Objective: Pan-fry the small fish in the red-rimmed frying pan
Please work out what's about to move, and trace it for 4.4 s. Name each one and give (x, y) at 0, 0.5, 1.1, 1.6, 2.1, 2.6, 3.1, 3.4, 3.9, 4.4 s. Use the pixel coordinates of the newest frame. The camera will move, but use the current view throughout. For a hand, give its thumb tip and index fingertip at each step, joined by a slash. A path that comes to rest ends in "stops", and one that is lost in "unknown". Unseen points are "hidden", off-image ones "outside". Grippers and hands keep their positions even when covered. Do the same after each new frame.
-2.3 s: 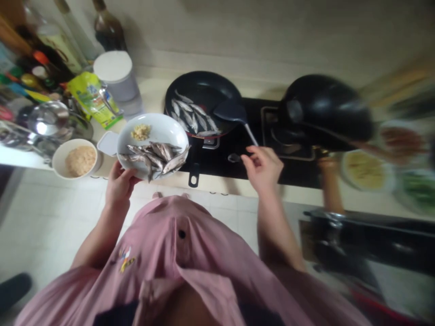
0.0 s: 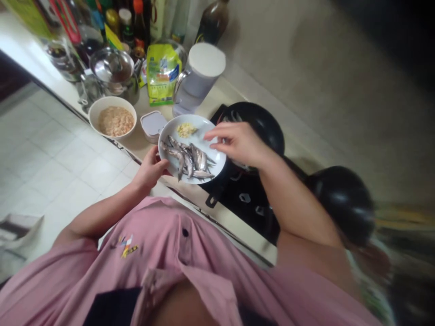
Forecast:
white plate: (192, 149) (201, 151) (196, 150) (188, 152) (201, 149) (199, 148) (193, 150) (195, 147) (202, 145) (198, 144)
small silver fish: hidden (179, 142) (264, 112) (244, 120) stops
small silver fish: hidden hidden hidden (177, 153) (186, 143) (232, 128) (264, 123) (257, 123) hidden hidden
small silver fish: hidden hidden hidden hidden hidden hidden hidden (189, 158) (188, 146) (268, 123)
left hand: (171, 163)/(169, 149) (181, 162)/(179, 149) (177, 162)/(174, 148) (171, 165)/(167, 150) (180, 161)/(178, 149) (178, 159)/(176, 147) (175, 163)/(170, 149) (175, 161)/(171, 148) (180, 159)/(178, 147) (177, 157)/(175, 144)
right hand: (212, 143)/(203, 138) (185, 149)/(181, 148) (259, 116)/(259, 116) (251, 116)/(250, 108) (183, 149)/(183, 140) (229, 123)/(234, 112) (262, 122)/(263, 115) (265, 111)/(266, 99) (192, 156)/(188, 149) (269, 119)/(270, 113)

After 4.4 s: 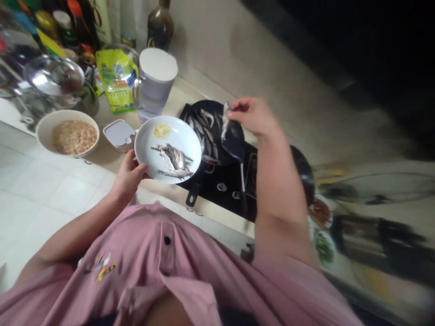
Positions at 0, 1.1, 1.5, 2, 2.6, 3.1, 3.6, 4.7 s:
small silver fish: (225, 120) (213, 128) hidden hidden hidden hidden hidden hidden
small silver fish: hidden (173, 151) (186, 156) (236, 113) (222, 122) stops
right hand: (225, 117)/(225, 112) (174, 154)/(165, 148) (185, 152)/(182, 155) (241, 115)/(243, 114) (239, 116)/(239, 110) (181, 161)/(182, 153) (187, 161)/(185, 159) (194, 142)/(192, 138)

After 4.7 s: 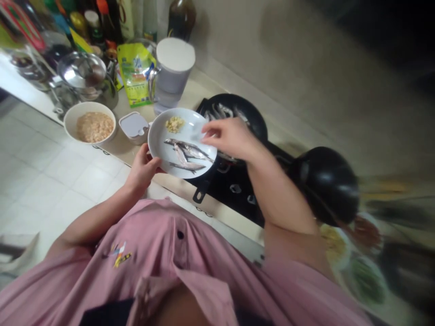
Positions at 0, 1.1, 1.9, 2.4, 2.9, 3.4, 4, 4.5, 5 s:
small silver fish: (180, 154) (180, 154) (185, 151) (268, 119) (237, 130) hidden hidden hidden hidden
small silver fish: hidden hidden hidden (184, 144) (184, 144) (184, 144) (191, 148) (226, 137) (257, 127)
right hand: (207, 136)/(206, 131) (256, 112)/(259, 105) (185, 147)/(182, 144) (274, 114)/(273, 110) (241, 124)/(240, 121) (192, 148)/(187, 145) (203, 153)/(196, 153) unknown

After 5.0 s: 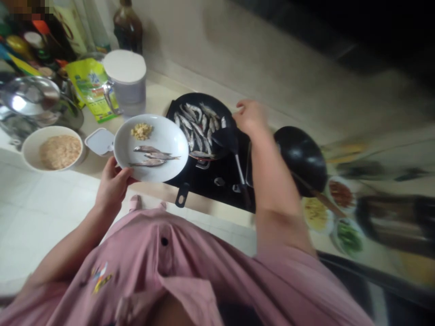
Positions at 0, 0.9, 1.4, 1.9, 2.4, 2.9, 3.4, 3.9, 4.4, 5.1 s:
white plate: (151, 149) (159, 153) (146, 147) (144, 148) (140, 147) (147, 148) (159, 152) (152, 149) stops
black spatula with metal shaft: (237, 160) (237, 160) (239, 159) (236, 150) (199, 132) (196, 137) stops
small silver fish: (148, 149) (148, 149) (148, 149) (148, 149) (148, 149) (148, 149) (147, 153) (229, 130) (220, 141) hidden
small silver fish: hidden hidden (146, 170) (146, 170) (146, 170) (146, 170) (146, 170) (146, 170) (146, 170) (205, 131)
left hand: (137, 168)/(130, 156) (139, 170)/(135, 158) (127, 167)/(123, 157) (125, 169)/(119, 159) (121, 169)/(114, 159) (125, 169)/(121, 156) (139, 171)/(135, 158) (133, 170)/(128, 157) stops
right hand: (233, 116)/(228, 113) (169, 168)/(166, 163) (241, 184)/(239, 184) (235, 188)/(236, 188) (203, 169)/(205, 163) (204, 166)/(208, 157) (155, 151)/(154, 148) (225, 121)/(225, 122) (217, 125)/(215, 119) (207, 134)/(207, 133)

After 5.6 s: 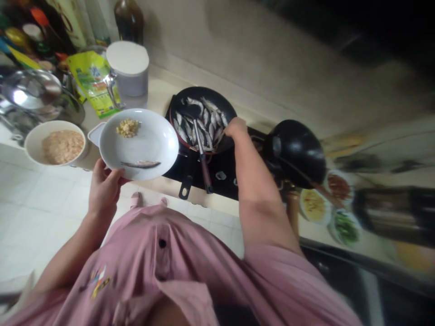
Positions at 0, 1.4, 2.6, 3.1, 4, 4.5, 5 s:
white plate: (139, 144) (137, 144) (141, 173) (141, 162) (145, 154) stops
black spatula with metal shaft: (197, 132) (197, 132) (197, 132) (195, 134) (228, 141) (235, 145) (228, 141)
small seasoning box with white lid: (95, 136) (95, 136) (95, 136) (95, 136) (95, 136) (105, 135) (97, 128)
small silver fish: (143, 165) hidden (220, 141) hidden hidden hidden hidden
left hand: (124, 170)/(116, 160) (121, 166)/(116, 157) (125, 186)/(126, 175) (129, 178)/(125, 170) (115, 152)/(98, 134) (110, 140)/(99, 119) (114, 157)/(102, 138)

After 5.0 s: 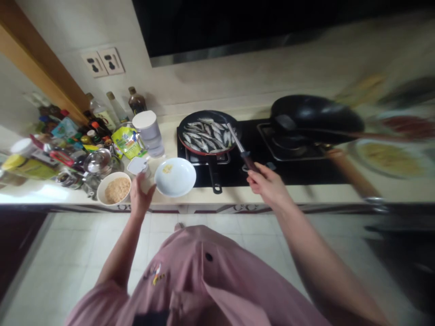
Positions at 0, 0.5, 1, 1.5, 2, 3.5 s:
black spatula with metal shaft: (235, 137) (214, 132) (222, 133) (235, 132) (228, 131) (221, 136)
left hand: (154, 185)/(143, 174) (156, 220)/(151, 214) stops
right hand: (243, 171)/(247, 167) (225, 153)/(226, 151) (233, 156)/(235, 149) (244, 157)/(251, 149) (238, 152)/(239, 146) (263, 182)/(265, 179)

